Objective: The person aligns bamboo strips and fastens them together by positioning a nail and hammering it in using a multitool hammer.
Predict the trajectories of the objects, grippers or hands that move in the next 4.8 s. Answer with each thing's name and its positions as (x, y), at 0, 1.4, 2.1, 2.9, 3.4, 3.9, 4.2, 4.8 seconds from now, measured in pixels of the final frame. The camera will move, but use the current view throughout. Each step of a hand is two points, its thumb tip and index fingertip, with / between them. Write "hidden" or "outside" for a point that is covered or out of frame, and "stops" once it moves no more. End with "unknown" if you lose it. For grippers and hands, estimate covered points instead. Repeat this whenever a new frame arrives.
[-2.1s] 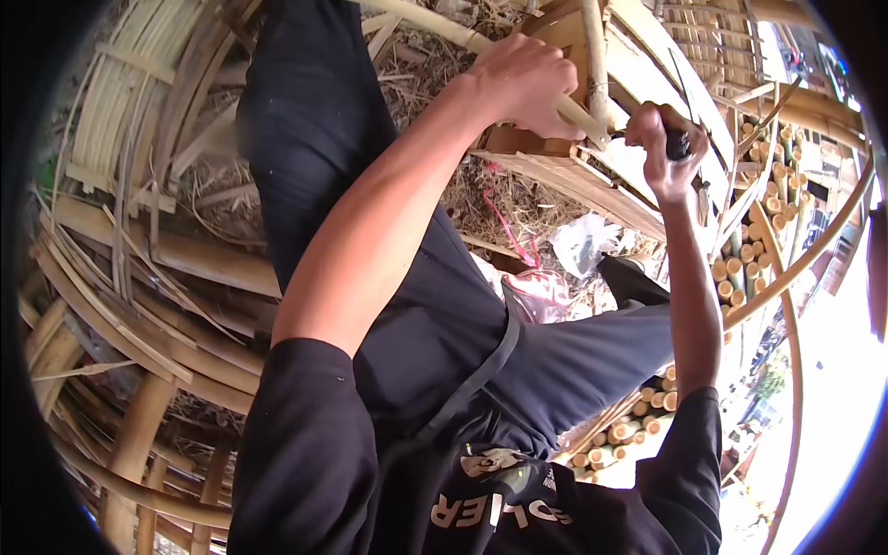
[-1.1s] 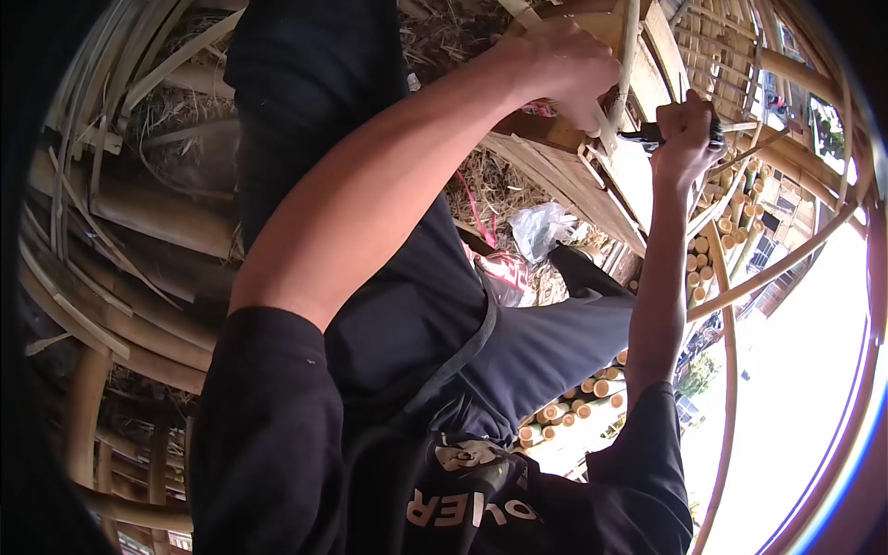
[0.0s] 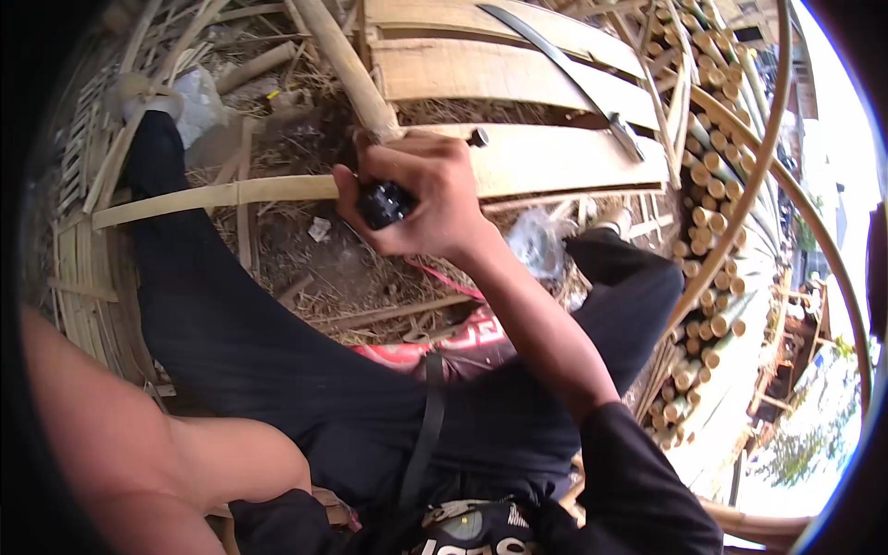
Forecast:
black-handled claw hammer: (388, 203) (428, 158) (376, 125) (444, 145) (477, 82) (354, 184) (389, 153) (392, 173)
triangular bamboo frame: (257, 190) (257, 190) (257, 190) (257, 190) (257, 190) (257, 190) (202, 195) (328, 185)
left hand: (262, 427)/(190, 316) (245, 412)/(272, 143) (284, 461)/(270, 349) (254, 490)/(244, 386) (310, 470)/(302, 365) (213, 169)/(239, 147) (298, 133)/(275, 182) (295, 146)/(281, 177)
right hand: (346, 170)/(383, 194) (320, 177)/(333, 168) (359, 138)/(363, 115) (390, 127)/(406, 137) (393, 79)/(402, 101) (321, 178)/(335, 176) (331, 149)/(359, 157) (339, 173)/(353, 183)

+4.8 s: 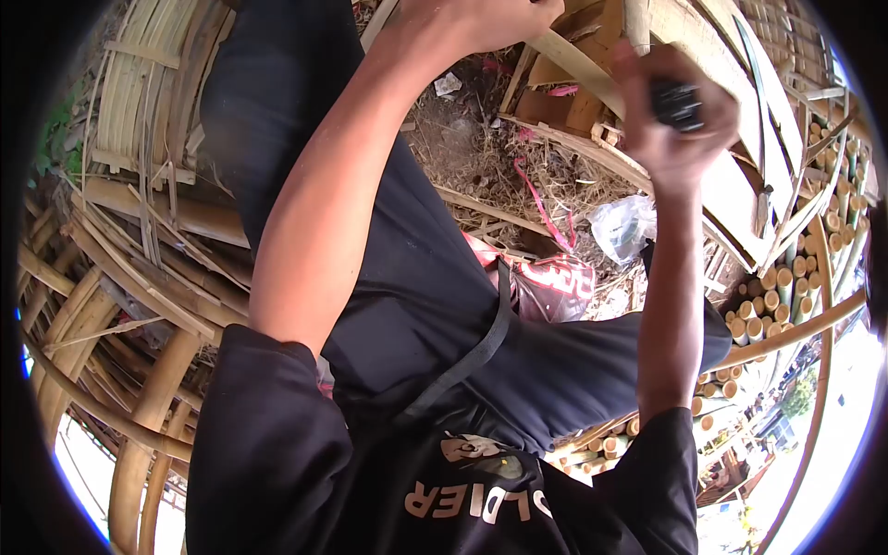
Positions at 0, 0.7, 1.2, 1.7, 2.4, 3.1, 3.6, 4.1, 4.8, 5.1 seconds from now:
black-handled claw hammer: (674, 105) (725, 92) (689, 120) (690, 99) hidden hidden (670, 124) (683, 107) (713, 110) (777, 134)
triangular bamboo frame: (562, 53) (574, 55) (569, 51) (572, 53) hidden hidden (556, 50) outside outside outside
left hand: outside/(506, 9) outside outside outside unknown
right hand: (617, 57)/(622, 77) (676, 36)/(666, 60) (614, 109)/(651, 104) (613, 78)/(637, 88) unknown

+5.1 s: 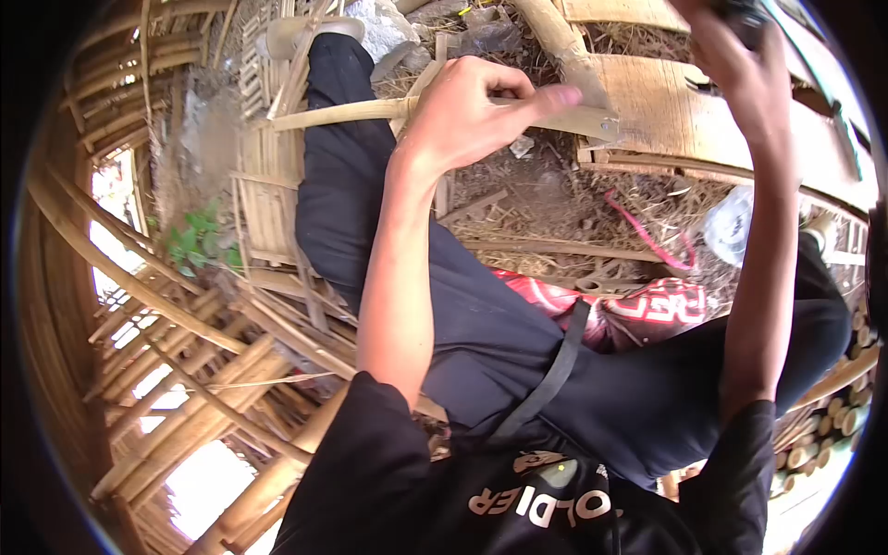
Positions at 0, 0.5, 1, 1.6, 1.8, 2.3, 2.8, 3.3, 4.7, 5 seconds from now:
black-handled claw hammer: (742, 21) (718, 113) (770, 137) (781, 149) (781, 148) (782, 120) (787, 109) (788, 109) (714, 86) (724, 85)
triangular bamboo frame: (400, 108) (410, 146) (511, 130) (464, 217) (476, 235) (456, 247) (473, 239) (457, 173) (397, 260) (483, 212)
left hand: (573, 94)/(529, 116) (588, 132)/(519, 150) (544, 148)/(582, 43) (562, 181)/(527, 51) (577, 201)/(539, 97) (540, 73)/(483, 101) (525, 76)/(482, 115) (555, 41)/(513, 59) (606, 57)/(563, 90) (604, 68)/(557, 102)
right hand: outside/(670, 10) (718, 47)/(729, 111) (791, 86)/(775, 123) (815, 122)/(750, 83) (809, 109)/(756, 115) (787, 97)/(751, 100) (795, 81)/(756, 103) (793, 84)/(758, 108) (678, 47)/(659, 75) (698, 41)/(685, 77)

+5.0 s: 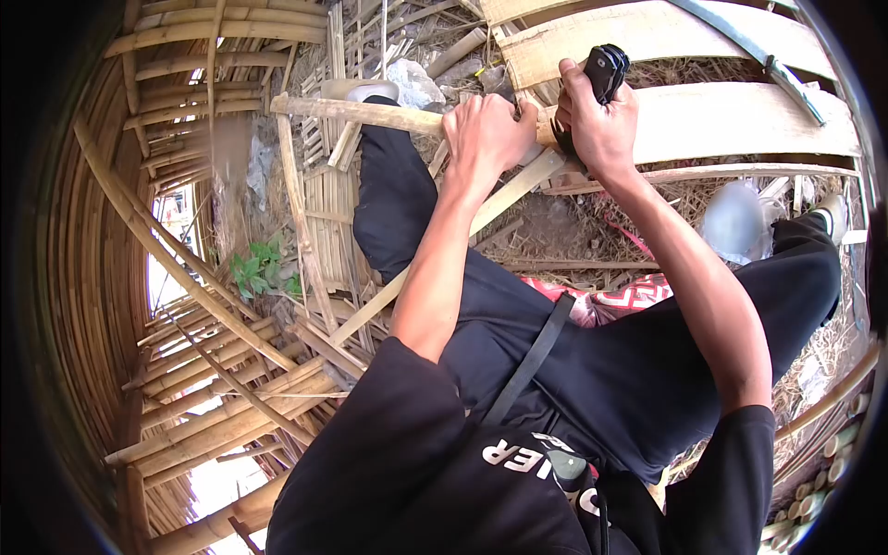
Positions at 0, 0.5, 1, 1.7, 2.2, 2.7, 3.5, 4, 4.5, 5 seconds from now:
black-handled claw hammer: (594, 86) (598, 84) (607, 95) (600, 95) (577, 115) (702, 274) (683, 320) (668, 285) (666, 216) (625, 140)
triangular bamboo frame: (479, 219) (470, 205) (499, 241) (459, 237) (459, 237) (459, 237) (459, 237) (459, 237) (459, 237) (488, 247)
left hand: (531, 105)/(510, 135) (532, 103)/(505, 126) (504, 113)/(494, 144) (493, 118)/(489, 145) (369, 226)/(426, 275) (534, 274)/(535, 290) (560, 311)/(525, 281) (557, 297)/(521, 269) (557, 240)/(551, 232) (349, 288)/(351, 297)
right hand: (563, 65)/(565, 92) (567, 63)/(568, 90) (582, 63)/(591, 88) (586, 56)/(593, 83) (519, 97)/(538, 127) (605, 318)/(613, 235) (602, 311)/(613, 291) (593, 298)/(600, 276) (612, 218)/(613, 221) (581, 124)/(602, 149)

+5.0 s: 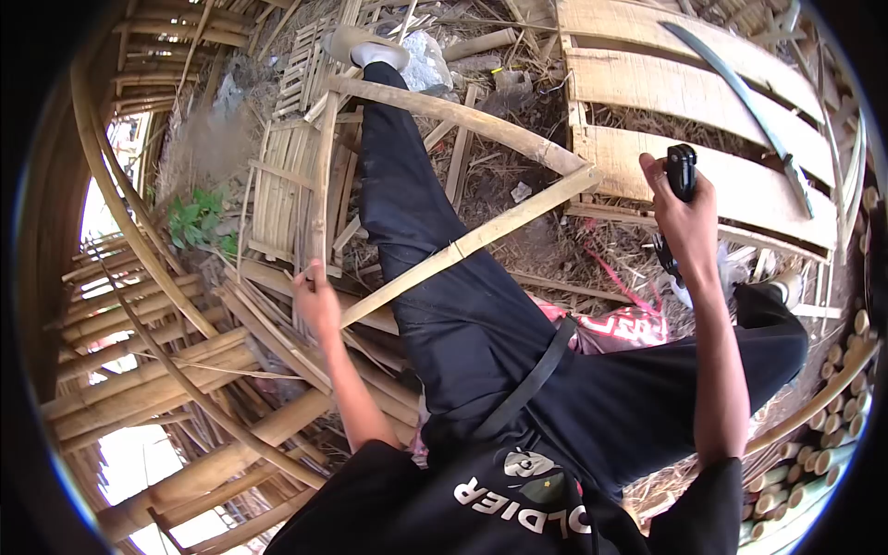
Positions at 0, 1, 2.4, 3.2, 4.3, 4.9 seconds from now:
black-handled claw hammer: (680, 187) (652, 179) (621, 186) (652, 172) stops
triangular bamboo frame: (465, 247) (438, 140) (441, 249) (428, 161) (431, 188) (432, 200)
left hand: (311, 262)/(307, 271) (293, 51)/(274, 68) (256, 258)/(272, 287) (276, 100)/(266, 131) (266, 145)/(274, 179) (271, 161)/(275, 198)
right hand: (647, 160)/(653, 187) (630, 178)/(627, 175) (597, 191)/(611, 174) (631, 177)/(630, 169) stops

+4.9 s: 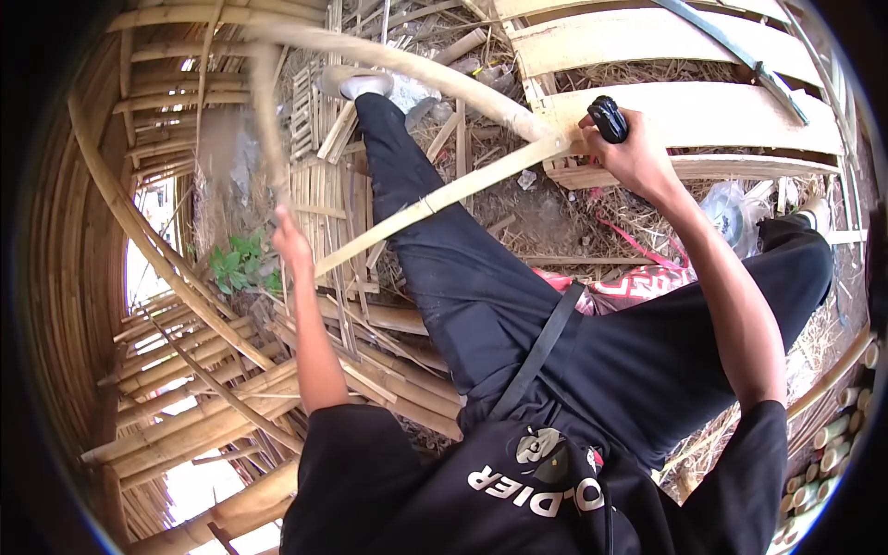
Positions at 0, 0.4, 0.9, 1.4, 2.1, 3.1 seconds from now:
black-handled claw hammer: (606, 122) (600, 127) (590, 137) stops
left hand: (289, 198)/(300, 229) (281, 197)/(293, 230) (303, 219)/(304, 257) (288, 222)/(298, 250) (291, 221)/(306, 253) (285, 210)/(300, 237)
right hand: (590, 127)/(591, 124) (579, 138)/(583, 129) (568, 156)/(576, 139) (566, 148)/(578, 136) (569, 146)/(582, 139) (563, 157)/(579, 140)

